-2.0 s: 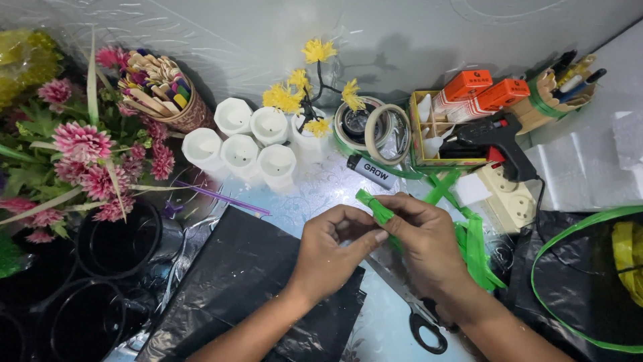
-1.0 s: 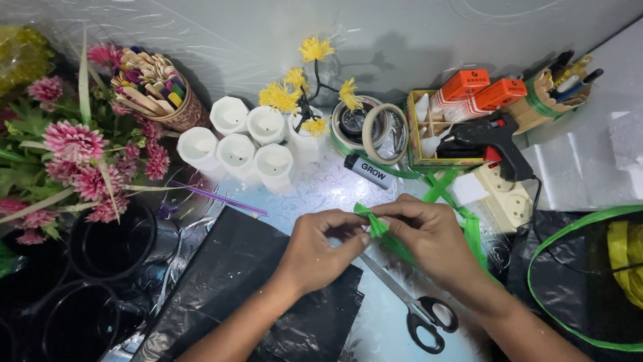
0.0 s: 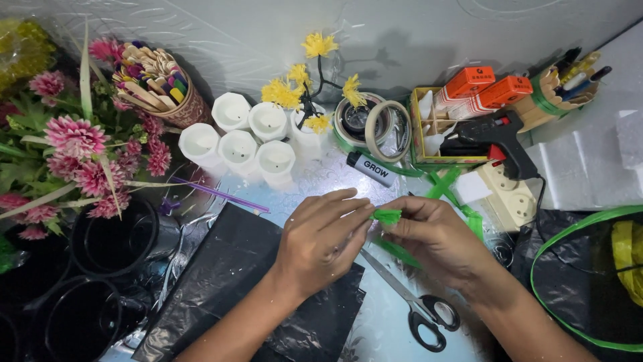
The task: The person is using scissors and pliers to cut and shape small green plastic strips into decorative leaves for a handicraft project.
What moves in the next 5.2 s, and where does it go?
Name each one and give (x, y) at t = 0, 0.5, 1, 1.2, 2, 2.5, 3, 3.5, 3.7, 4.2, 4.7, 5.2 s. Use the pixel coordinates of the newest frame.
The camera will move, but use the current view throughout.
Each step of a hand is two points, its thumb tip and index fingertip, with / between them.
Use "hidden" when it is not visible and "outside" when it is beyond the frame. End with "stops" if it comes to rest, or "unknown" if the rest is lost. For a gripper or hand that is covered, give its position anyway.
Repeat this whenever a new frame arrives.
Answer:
small folded green plastic bundle: (386, 216) (382, 215) (378, 213) (379, 213) (371, 215) (377, 229) (376, 237) (380, 228) (373, 226) (367, 208) (354, 209) (355, 213)
thin metal wire: hidden hidden hidden hidden hidden hidden hidden hidden hidden hidden (353, 235) (365, 208)
left hand: (369, 217)/(377, 209) (367, 217)/(375, 210) (369, 212)/(375, 207) (366, 208)/(371, 204) (366, 221)/(369, 218) (362, 228)/(375, 228) (362, 232)/(378, 231) (357, 225)/(367, 218) (367, 224)/(369, 219) (360, 214)/(361, 211) (347, 206)/(350, 207) (351, 211)/(356, 210)
right hand: (379, 222)/(371, 214) (378, 223)/(373, 214) (376, 219)/(372, 211) (372, 218)/(367, 210) (373, 218)/(368, 210) (388, 218)/(378, 219) (391, 220)/(379, 226) (393, 217)/(384, 222) (386, 223)/(379, 223) (385, 220)/(384, 227) (380, 201)/(370, 189) (377, 207)/(369, 202)

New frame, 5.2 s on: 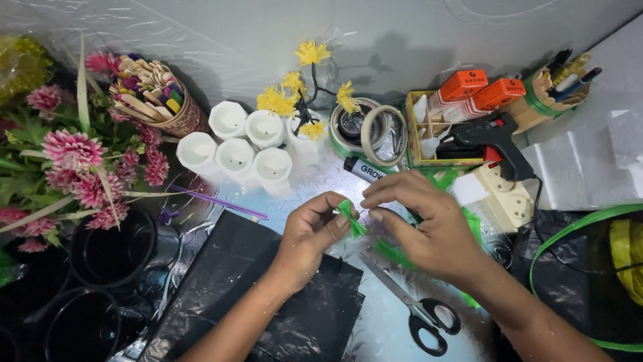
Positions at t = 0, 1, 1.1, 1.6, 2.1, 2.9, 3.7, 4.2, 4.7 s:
small folded green plastic bundle: (351, 218) (353, 216) (352, 214) (349, 213) (343, 207) (351, 217) (352, 221) stops
thin metal wire: (361, 213) (358, 214) (357, 213) (353, 211) (350, 205) (358, 213) stops
left hand: (347, 216)/(352, 215) (346, 216)/(350, 211) (347, 214)/(349, 210) (344, 210)/(349, 211) (338, 204)/(345, 205) (344, 213)/(349, 214) (348, 215)/(357, 216) stops
right hand: (372, 212)/(364, 207) (366, 210)/(362, 204) (368, 212)/(363, 207) (366, 215)/(358, 208) (369, 214)/(366, 199) (370, 208)/(364, 206) (362, 231)/(358, 236) (365, 227)/(362, 234) (363, 226)/(359, 230)

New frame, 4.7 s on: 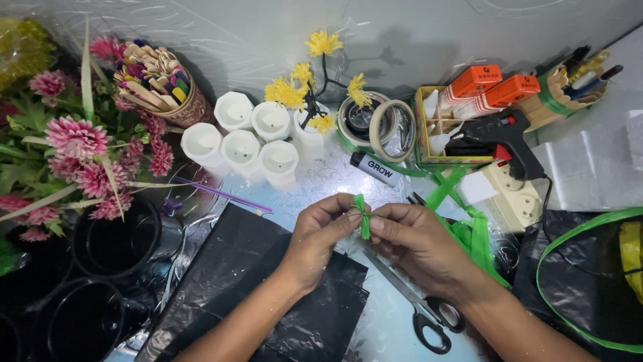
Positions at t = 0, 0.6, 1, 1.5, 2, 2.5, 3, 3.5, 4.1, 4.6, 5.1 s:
left hand: (359, 210)/(365, 209) (356, 209)/(366, 210) (355, 212)/(360, 211) (357, 213)/(362, 217) (366, 216)/(372, 224) (359, 215)/(364, 216) (360, 214)/(367, 219) (352, 212)/(359, 215) (357, 213)/(363, 219) (362, 207)/(369, 209) (366, 209)/(374, 209)
right hand: (370, 223)/(366, 226) (381, 219)/(375, 213) (384, 221)/(378, 213) (384, 209)/(375, 203) (383, 201)/(375, 202) (381, 206)/(370, 191) (371, 211)/(373, 212) (363, 212)/(359, 211) (367, 209)/(364, 208) (371, 214)/(368, 201) (377, 205)/(370, 200)

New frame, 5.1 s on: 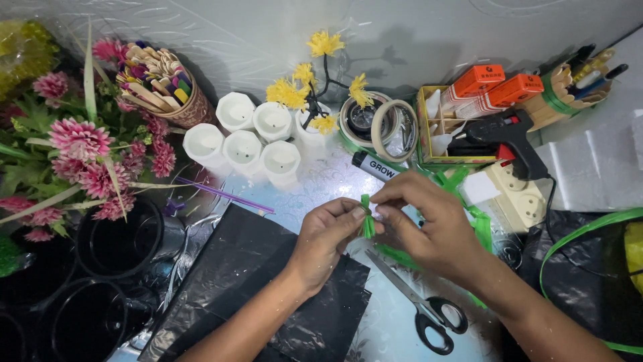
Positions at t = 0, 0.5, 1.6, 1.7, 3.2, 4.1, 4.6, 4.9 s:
small folded green plastic bundle: (367, 216) (363, 213) (356, 198) (356, 197) (369, 205) (349, 193) (352, 205) (343, 201)
thin metal wire: hidden hidden hidden hidden (374, 210) (357, 207) (350, 232) (337, 205)
left hand: (368, 209)/(376, 209) (360, 207)/(364, 210) (348, 205)/(353, 205) (350, 207)/(355, 208) (359, 212)/(360, 211) (341, 200)/(346, 201) (346, 201)/(354, 203) (343, 199)/(347, 200)
right hand: (379, 206)/(372, 201) (368, 209)/(366, 208) (369, 212)/(361, 194) (374, 209)/(361, 197) (386, 199)/(377, 198) (375, 224)/(365, 215) (377, 209)/(369, 208) (391, 292)/(409, 284)

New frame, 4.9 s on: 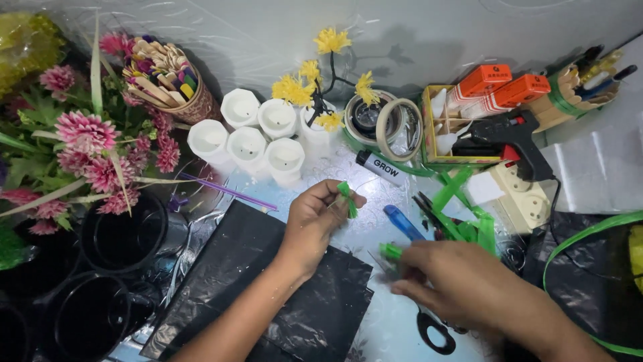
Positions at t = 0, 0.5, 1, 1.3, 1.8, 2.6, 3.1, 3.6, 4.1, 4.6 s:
small folded green plastic bundle: (348, 199) (339, 194) (339, 199) (340, 198) (343, 199) (370, 219) (376, 217) (373, 227) (364, 209) hidden
thin metal wire: (342, 203) (327, 198) (331, 200) (329, 201) (335, 198) (382, 215) (384, 213) (381, 221) (382, 219) (382, 211)
black and red pliers: (430, 213) (430, 213) (432, 217) (433, 219) (467, 199) (421, 200) (425, 194) (414, 200) (423, 196) (425, 190)
blue utility knife: (407, 227) (407, 227) (412, 240) (431, 252) stops
short folded green plastic strip: (393, 251) (393, 251) (393, 251) (402, 258) (410, 257) stops
loose bunch of green plastic strips: (474, 226) (474, 226) (446, 225) (447, 222) (477, 243) (500, 242) stops
left hand: (348, 198)/(352, 199) (339, 193)/(343, 194) (342, 201)/(346, 199) (342, 201)/(345, 199) (345, 202)/(347, 198) (368, 215)/(372, 222) (359, 208)/(373, 196) (398, 236)/(390, 199) (382, 220)/(387, 204) (381, 212)/(392, 200)
right hand: (393, 291)/(412, 283) (449, 251)/(462, 231) (440, 250)/(453, 231) (442, 245)/(460, 239) (493, 212)/(481, 215) (395, 215)/(398, 201) (394, 209)/(399, 198) (388, 212)/(392, 204) (396, 213)/(400, 198) (393, 204)/(402, 192)

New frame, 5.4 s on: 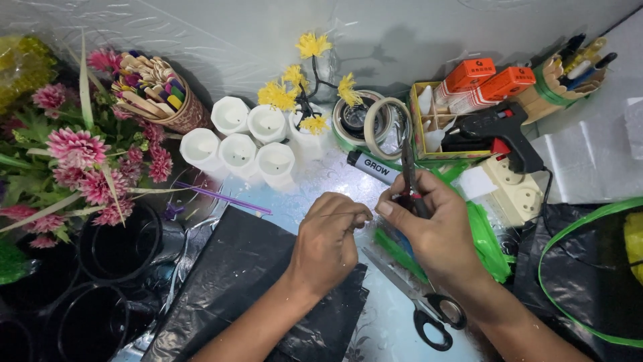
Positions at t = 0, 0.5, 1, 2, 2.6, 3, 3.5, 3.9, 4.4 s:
thin metal wire: (352, 213) (367, 217) (340, 190) (352, 190) (355, 197) (345, 186) (342, 180) (342, 180) (328, 182)
black and red pliers: (410, 186) (405, 185) (400, 191) (399, 209) (394, 214) (384, 215) (382, 213) (381, 213) (394, 206)
left hand: (353, 206)/(368, 222) (354, 209)/(367, 236) (346, 207)/(361, 232) (355, 207)/(362, 222) (360, 214)/(366, 227) (354, 210)/(361, 226) (354, 207)/(359, 231) (354, 204)/(358, 230) (334, 191)/(347, 202)
right hand: (382, 203)/(393, 191) (371, 207)/(386, 193) (369, 211)/(384, 199) (386, 222)/(373, 202) (383, 221)/(367, 204) (380, 220)/(364, 207) (381, 215)/(363, 206) (380, 215)/(363, 203) (386, 217)/(380, 211)

